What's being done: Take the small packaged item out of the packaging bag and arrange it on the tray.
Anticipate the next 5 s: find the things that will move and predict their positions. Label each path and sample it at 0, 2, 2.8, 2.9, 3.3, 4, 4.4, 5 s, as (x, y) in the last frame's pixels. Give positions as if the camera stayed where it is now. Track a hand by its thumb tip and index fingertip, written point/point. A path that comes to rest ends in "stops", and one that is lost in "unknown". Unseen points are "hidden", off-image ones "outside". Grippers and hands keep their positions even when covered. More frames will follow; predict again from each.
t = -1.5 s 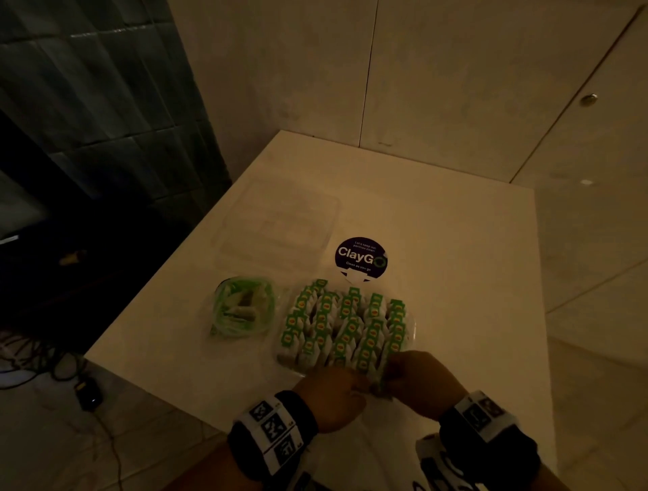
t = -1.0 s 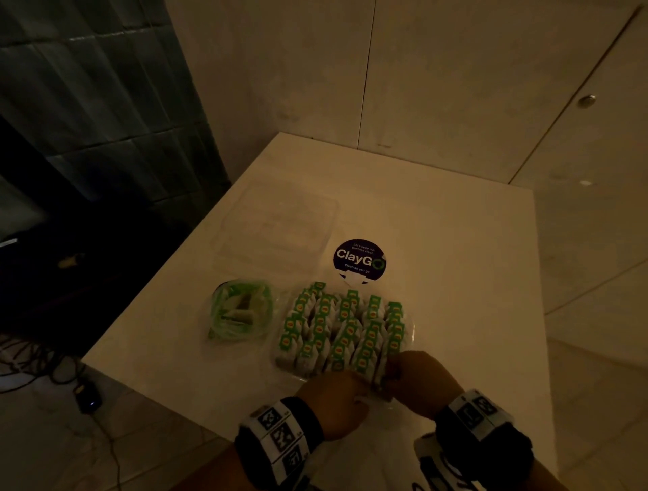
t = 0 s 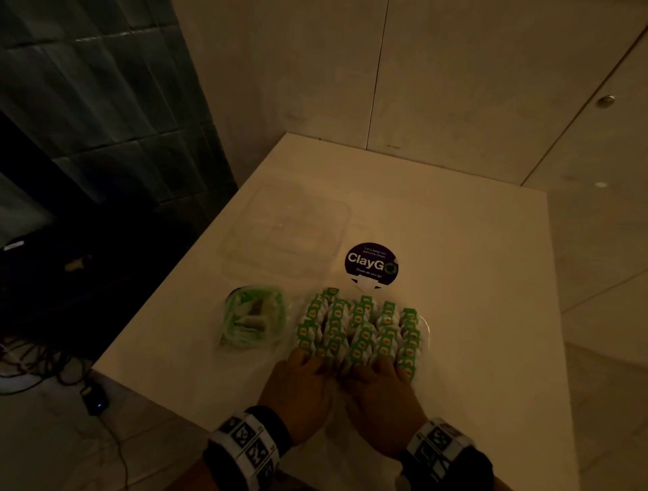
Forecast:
green translucent packaging bag: (253, 316) (232, 308) (244, 316) stops
small green and white packet: hidden hidden (292, 316) (309, 321) (349, 336) (371, 340) (326, 364) (323, 365)
small green and white packet: hidden hidden (286, 322) (294, 329) (305, 350) (299, 340) (282, 333) (312, 337)
small green and white packet: hidden hidden (284, 326) (290, 332) (299, 357) (300, 355) (282, 347) (303, 352)
left hand: (333, 387)/(333, 376) (215, 321)/(222, 294) (274, 318)/(271, 325) (277, 326)/(269, 335) (290, 343)/(299, 341) (292, 342)/(303, 346) (274, 338)/(283, 343) (301, 336)/(305, 353)
right hand: (348, 403)/(340, 382) (233, 321)/(238, 316) (292, 329)/(291, 329) (308, 334)/(309, 334) (342, 347)/(337, 335) (373, 342)/(375, 340) (329, 360)/(329, 371) (329, 339)/(300, 316)

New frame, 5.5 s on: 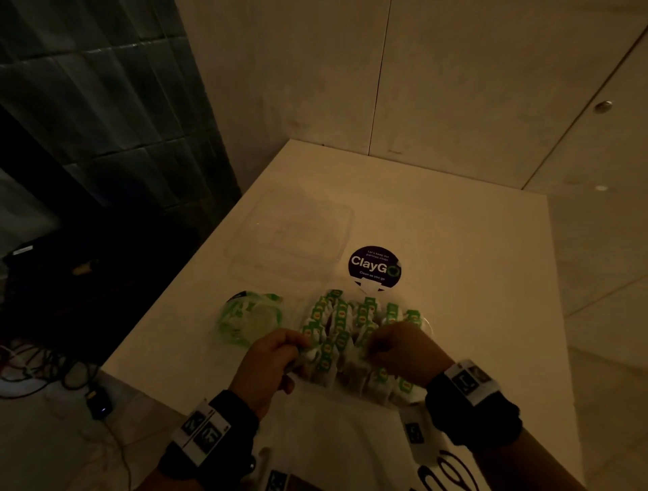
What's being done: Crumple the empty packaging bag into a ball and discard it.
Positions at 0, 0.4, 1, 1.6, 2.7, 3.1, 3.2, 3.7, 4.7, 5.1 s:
green translucent packaging bag: (250, 318) (250, 318) (250, 318) (250, 318) (250, 318) (250, 318) (250, 318) (250, 309) (269, 312) (333, 333)
small green and white packet: (362, 352) (351, 376) hidden hidden hidden hidden hidden hidden hidden hidden
small green and white packet: (307, 353) (306, 350) (336, 346) (379, 378) (372, 376) hidden hidden hidden hidden hidden
left hand: (293, 353)/(308, 351) (306, 343)/(300, 340) (331, 338)/(341, 337) (318, 353)/(328, 356) (297, 363)/(308, 364) (270, 346)/(275, 345) (250, 331)/(242, 325) (232, 313)/(235, 310) (266, 311)/(258, 306) (309, 314)/(338, 295)
right hand: (372, 351)/(365, 352) (354, 371)/(347, 363) (360, 345)/(342, 316) (378, 368)/(379, 374) (379, 369)/(370, 361) (369, 377)/(360, 358) (365, 361)/(359, 343) (242, 330)/(231, 329) (282, 287)/(270, 285) (356, 308)/(349, 309)

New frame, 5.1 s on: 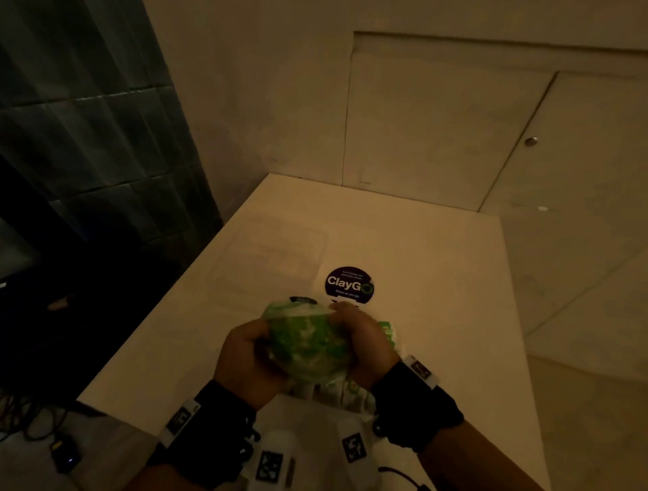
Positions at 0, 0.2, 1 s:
green translucent packaging bag: (307, 340) (320, 339) (489, 337)
left hand: (283, 321)/(309, 304) (279, 308)/(307, 297) (481, 383)/(443, 323)
right hand: (326, 315)/(319, 316) (332, 337)/(339, 283) (473, 343)/(472, 312)

